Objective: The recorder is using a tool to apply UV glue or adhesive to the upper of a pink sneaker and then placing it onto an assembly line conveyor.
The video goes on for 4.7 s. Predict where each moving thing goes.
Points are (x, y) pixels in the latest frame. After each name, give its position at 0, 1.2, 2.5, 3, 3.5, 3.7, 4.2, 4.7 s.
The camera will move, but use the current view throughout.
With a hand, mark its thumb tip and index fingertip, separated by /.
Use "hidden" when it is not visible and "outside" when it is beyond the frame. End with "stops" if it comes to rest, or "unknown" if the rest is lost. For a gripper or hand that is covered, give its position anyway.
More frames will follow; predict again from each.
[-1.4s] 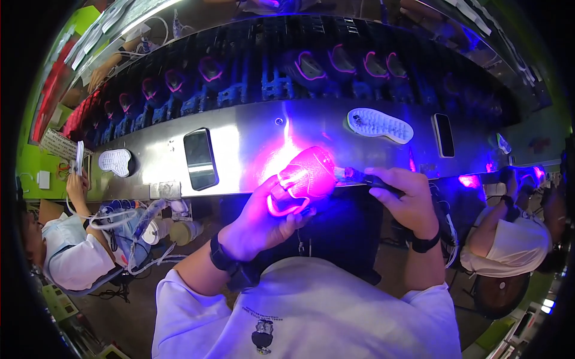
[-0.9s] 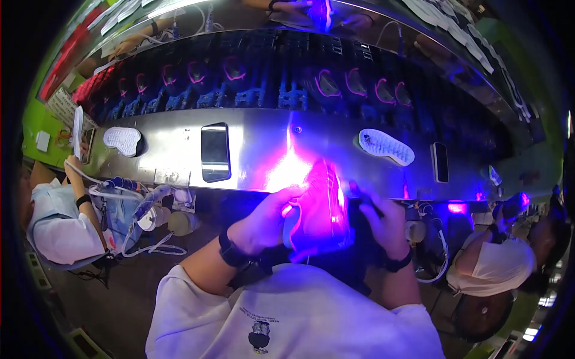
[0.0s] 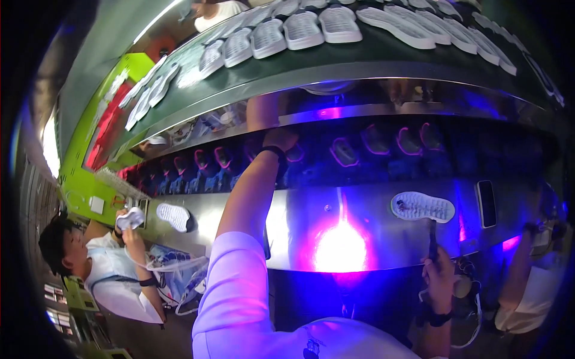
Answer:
black glue brush: (433, 244) (423, 228) (399, 261) (374, 253) (379, 278) (381, 290) (396, 293) (412, 291)
pink sneaker upper: (293, 148) (388, 153) stops
pink sneaker upper: hidden hidden (326, 282) (326, 279) (327, 278) (332, 280) (353, 284) (377, 273)
left hand: (299, 127)/(293, 131) (377, 115)/(368, 103) (351, 288)/(338, 261) (337, 299)/(337, 284) (336, 299)/(342, 283) (340, 299)/(347, 281) (366, 293)/(366, 269) (388, 274)/(383, 246)
right hand: (429, 261)/(433, 245) (417, 244)/(423, 228) (400, 271)/(403, 255) (375, 263)/(376, 249) (378, 287)/(377, 273) (382, 300)/(381, 285) (394, 303)/(392, 288) (405, 303)/(410, 286)

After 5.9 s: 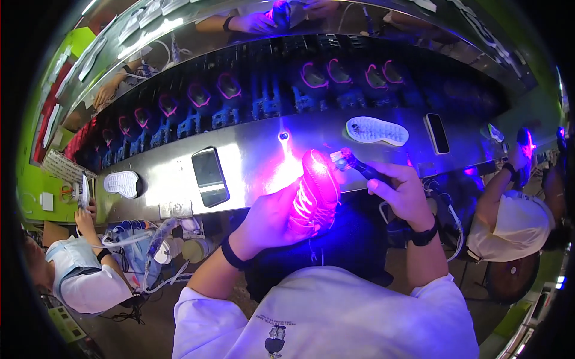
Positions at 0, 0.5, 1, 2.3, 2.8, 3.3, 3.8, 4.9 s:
black glue brush: (361, 168) (367, 176) (366, 163) (386, 204) (389, 172) (373, 179) (354, 177) (381, 147)
pink sneaker upper: (314, 193) (323, 200) (332, 199) (325, 186) (329, 181) (322, 187) (313, 160) (280, 82)
left hand: (315, 225)/(308, 178) (330, 238)/(328, 189) (338, 220)/(335, 176) (314, 173)/(318, 178) (304, 171)/(327, 180) (304, 188)/(332, 196) (304, 162)/(296, 131) (282, 75)/(274, 77)
right hand: (367, 185)/(362, 162) (372, 191)/(367, 170) (371, 177)/(366, 160) (385, 216)/(382, 200) (395, 181)/(389, 161) (372, 190)/(367, 170) (354, 184)/(354, 166) (381, 163)/(383, 148)

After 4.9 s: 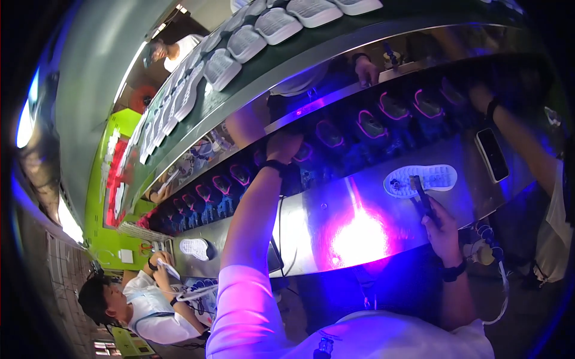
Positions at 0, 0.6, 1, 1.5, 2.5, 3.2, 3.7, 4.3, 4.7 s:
black glue brush: (424, 199) (421, 202) (428, 208) (395, 245) (397, 274) (418, 284) (432, 270) (425, 229) (410, 230)
pink sneaker upper: (299, 148) (354, 134) stops
pink sneaker upper: hidden (310, 133) (362, 238) (333, 282) (343, 278) (363, 278) (378, 258) (365, 229) (368, 259)
left hand: (302, 136)/(297, 139) (324, 117)/(317, 119) (356, 247)/(367, 223) (361, 291)/(337, 267) (355, 299)/(356, 282) (383, 284)/(374, 262) (398, 262)/(382, 232) (369, 247)/(355, 204) (369, 284)/(362, 244)
right hand: (425, 220)/(427, 199) (421, 220)/(424, 203) (426, 226)/(426, 207) (402, 253)/(398, 238) (400, 283)/(397, 270) (416, 293)/(413, 280) (430, 281)/(433, 265) (420, 242)/(420, 225) (415, 245)/(412, 226)

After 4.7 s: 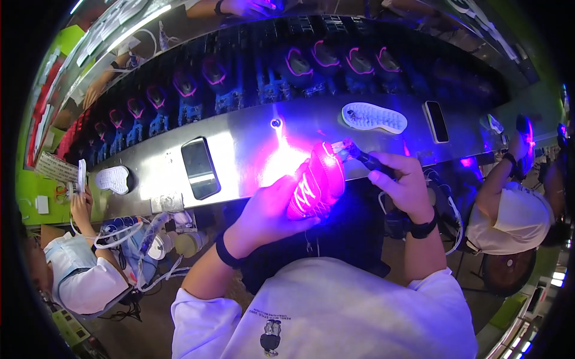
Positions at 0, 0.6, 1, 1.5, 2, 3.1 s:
black glue brush: (365, 159) (358, 173) (371, 199) (381, 201) (375, 165) (346, 180)
pink sneaker upper: (319, 184) (324, 193) (321, 185) (312, 187) (322, 182) (292, 143)
left hand: (316, 218)/(311, 166) (329, 212)/(320, 182) (324, 189)/(311, 171) (304, 179)/(304, 171) (296, 175)/(321, 183) (289, 149)/(275, 116)
right hand: (370, 175)/(367, 155) (363, 186)/(359, 172) (370, 208)/(365, 195) (382, 213)/(379, 197) (383, 176)/(377, 155) (350, 191)/(349, 175)

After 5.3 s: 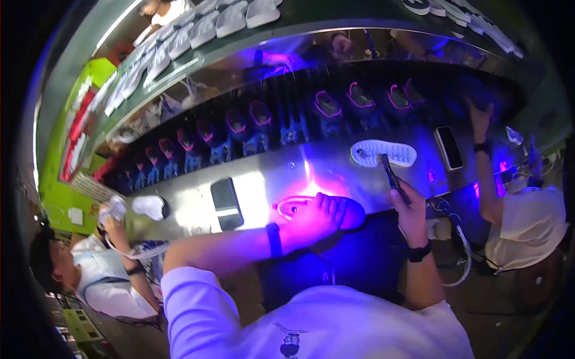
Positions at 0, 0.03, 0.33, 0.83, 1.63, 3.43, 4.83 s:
black glue brush: (394, 180) (395, 183) (376, 200) (342, 211) (364, 248) (372, 193) (392, 222)
pink sneaker upper: (325, 214) (327, 217) (302, 224) (298, 238) (311, 236) (334, 215) (327, 217)
left hand: (325, 216)/(335, 199) (326, 218)/(338, 203) (315, 235)/(305, 204) (314, 265)/(312, 247) (326, 263)/(326, 236) (341, 254)/(336, 201) (315, 205)/(327, 206)
right hand: (393, 193)/(394, 179) (394, 195)/(394, 182) (379, 212)/(378, 198) (345, 221)/(345, 211) (368, 257)/(363, 246) (375, 206)/(371, 191) (398, 234)/(394, 217)

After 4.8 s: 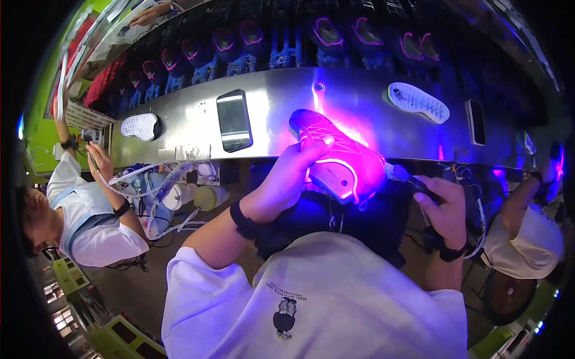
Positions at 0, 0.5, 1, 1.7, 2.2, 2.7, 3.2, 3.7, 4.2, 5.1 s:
black glue brush: (412, 182) (408, 152) (409, 171) (424, 139) (426, 134) (430, 138) (430, 145) (436, 142) (388, 144) (387, 181)
pink sneaker upper: (339, 157) (341, 157) (362, 177) (279, 43) (385, 45) stops
pink sneaker upper: (251, 33) (251, 33) (251, 33) (251, 33) (251, 33) (310, 34) (355, 41) (360, 134) (344, 159) (348, 163)
left hand: (328, 140)/(340, 143) (317, 143)/(347, 158) (340, 142)/(374, 158) (288, 31)/(272, 23) (310, 13)/(303, 11) (308, 30)/(302, 28) (351, 43)/(343, 40) (361, 146)/(373, 123) (360, 188)/(354, 154) (350, 191)/(359, 167)
right hand: (416, 197)/(416, 177) (416, 168)/(414, 145) (405, 178)/(406, 159) (421, 165)/(423, 144) (424, 150)/(426, 135) (426, 155)/(430, 138) (426, 163)/(431, 146) (432, 154)/(434, 141) (394, 156)/(393, 143) (392, 190)/(388, 178)

